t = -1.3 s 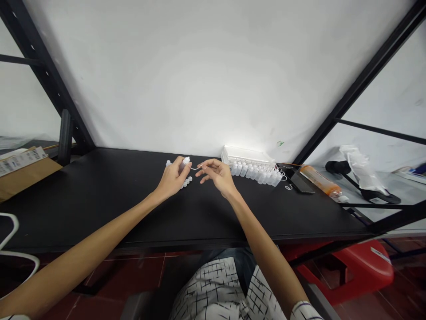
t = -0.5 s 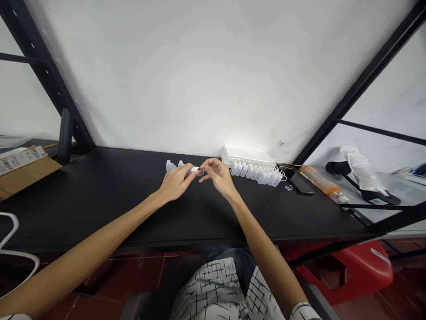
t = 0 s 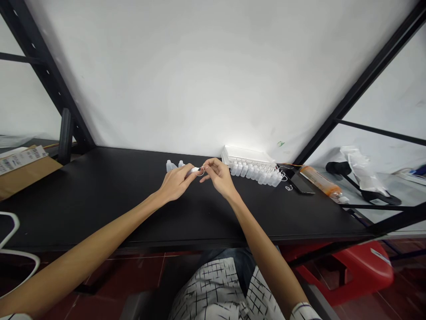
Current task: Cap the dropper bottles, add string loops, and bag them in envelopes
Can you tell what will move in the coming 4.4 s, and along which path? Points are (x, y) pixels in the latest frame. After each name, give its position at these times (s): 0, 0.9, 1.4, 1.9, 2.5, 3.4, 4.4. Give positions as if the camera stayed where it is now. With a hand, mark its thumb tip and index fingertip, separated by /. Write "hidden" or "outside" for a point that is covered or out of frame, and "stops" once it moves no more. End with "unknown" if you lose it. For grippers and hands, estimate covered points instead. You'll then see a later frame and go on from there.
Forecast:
left hand: (199, 171)/(193, 178) (198, 172)/(193, 178) (198, 172)/(192, 179) (198, 171)/(193, 178) (198, 173)/(195, 177) (176, 156)/(173, 153) (172, 168)/(171, 166)
right hand: (203, 164)/(204, 167) (204, 165)/(204, 168) (203, 167)/(203, 168) (201, 167)/(201, 167) (199, 168)/(198, 171) (261, 167)/(259, 169) (218, 174)/(218, 174)

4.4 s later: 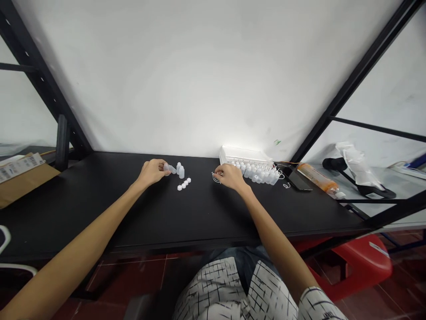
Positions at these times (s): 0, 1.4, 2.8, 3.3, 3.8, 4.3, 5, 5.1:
small translucent dropper bottle: (166, 167) (200, 181) (198, 181) (198, 180) (199, 180) (198, 181) (194, 181) (194, 181)
white string loop: (215, 177) (209, 168) (206, 180) (205, 180) (206, 180) (205, 183) stops
left hand: (171, 170)/(169, 168) (204, 184)/(205, 181) (200, 182)/(204, 178) (200, 181)/(204, 176) (200, 181)/(205, 176) (199, 176)/(201, 184) (197, 167)/(194, 185) (197, 166)/(194, 186)
right hand: (217, 174)/(216, 175) (206, 176)/(206, 178) (205, 182)/(202, 179) (203, 181)/(201, 179) (204, 179)/(204, 178) (202, 185)/(201, 184) (198, 186)/(196, 180) (198, 186)/(196, 180)

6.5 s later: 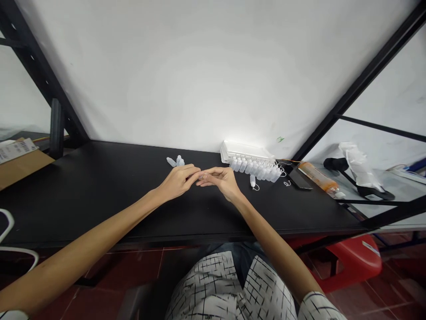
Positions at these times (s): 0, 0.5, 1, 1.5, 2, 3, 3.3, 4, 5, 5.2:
small translucent dropper bottle: (196, 176) (199, 172) (200, 175) (199, 175) (199, 174) (187, 162) (172, 155) (180, 158) (186, 171) (186, 171)
white string loop: (205, 180) (214, 176) (210, 184) (206, 177) (207, 174) (194, 163) (182, 156) (188, 152) (191, 182) (190, 184)
small white bottle cap: hidden hidden hidden hidden hidden (183, 179) (183, 179) (186, 176) (192, 168) (192, 168)
left hand: (200, 173)/(199, 180) (200, 169)/(201, 175) (203, 174)/(206, 176) (201, 176)/(207, 174) (201, 175)/(205, 173) (192, 156)/(192, 158) (180, 145)/(178, 153) (190, 159)/(189, 149) (195, 172)/(193, 175) (194, 173)/(193, 177)
right hand: (203, 176)/(200, 175) (206, 173)/(204, 169) (205, 176)/(204, 174) (205, 175)/(207, 174) (204, 176)/(202, 173) (195, 167)/(193, 168) (187, 161)/(184, 164) (190, 179)/(187, 178) (193, 170)/(190, 166) (193, 171)/(190, 167)

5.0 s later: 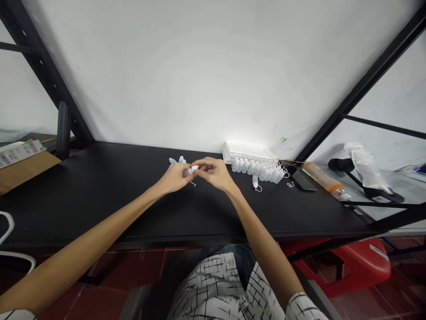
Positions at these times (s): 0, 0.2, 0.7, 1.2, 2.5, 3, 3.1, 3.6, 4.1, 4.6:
small translucent dropper bottle: (188, 172) (188, 172) (190, 176) (191, 178) (194, 175) (194, 176) (194, 175) (176, 159) (176, 158) (191, 166)
white string loop: (193, 183) (192, 184) (192, 188) (192, 190) (194, 186) (195, 185) (195, 184) (189, 163) (189, 162) (202, 168)
small white bottle cap: (194, 169) (195, 169) (195, 174) (195, 177) (197, 174) (189, 165) (187, 164) (177, 154) (177, 154) (197, 164)
left hand: (197, 172)/(195, 175) (196, 173)/(195, 177) (195, 178)/(197, 180) (194, 180)/(197, 182) (196, 177)/(194, 182) (196, 176)/(195, 182) (197, 175)/(195, 182) (192, 154)/(190, 153) (191, 153)/(190, 155) (198, 164)/(200, 165)
right hand: (195, 171)/(192, 167) (195, 171)/(192, 168) (195, 166)/(202, 182) (196, 172)/(200, 183) (196, 174)/(199, 180) (196, 174)/(200, 178) (195, 172)/(201, 178) (196, 165)/(195, 162) (193, 165)/(194, 164) (203, 160)/(201, 160)

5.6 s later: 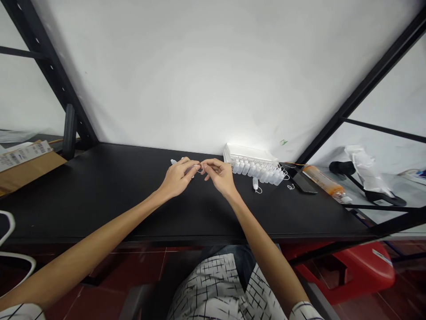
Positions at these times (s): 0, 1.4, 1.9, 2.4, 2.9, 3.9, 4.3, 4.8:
small translucent dropper bottle: (255, 183) (255, 183) (255, 183) (255, 183) (255, 183) (258, 178) stops
small translucent dropper bottle: (192, 168) (245, 168) (238, 172) stops
left hand: (198, 166)/(202, 168) (196, 166)/(198, 163) (177, 162)/(181, 161) (182, 161)/(183, 153) (183, 162)/(187, 157) (182, 162)/(184, 159) stops
right hand: (202, 164)/(200, 166) (246, 158)/(246, 161) (244, 165)/(243, 167) (256, 166)/(254, 168) (262, 174)/(260, 176) (263, 177)/(262, 175) (258, 170)/(258, 168) (260, 169)/(259, 169)

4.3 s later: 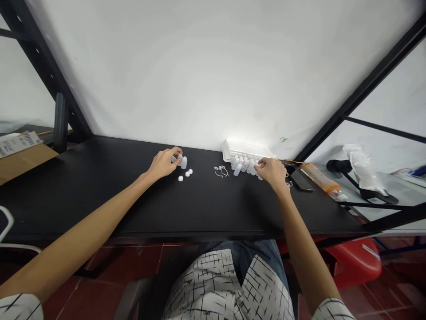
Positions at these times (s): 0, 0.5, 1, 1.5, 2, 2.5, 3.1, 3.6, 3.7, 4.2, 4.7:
small translucent dropper bottle: (180, 159) (180, 159) (175, 154) (190, 161) (200, 173) stops
white string loop: (218, 172) (218, 172) (218, 172) (216, 170) (211, 174) (212, 172) (208, 171) (209, 172) (209, 172) (206, 176) (207, 173)
left hand: (181, 158)/(182, 155) (181, 158)/(182, 155) (177, 151)/(178, 147) (194, 162)/(195, 154) (205, 176)/(205, 173) (204, 178)/(205, 175) (205, 178)/(207, 176) (206, 176)/(208, 170) (207, 177)/(208, 171) (204, 177)/(208, 167) (205, 174)/(205, 179)
right hand: (257, 167)/(258, 165) (260, 165)/(258, 166) (261, 163)/(260, 160) (217, 169)/(218, 170) (212, 174)/(213, 174) (212, 169)/(213, 169) (212, 169)/(211, 170) (210, 172)/(209, 173) (209, 173)/(208, 173) (204, 179)/(205, 178) (206, 175)/(205, 173)

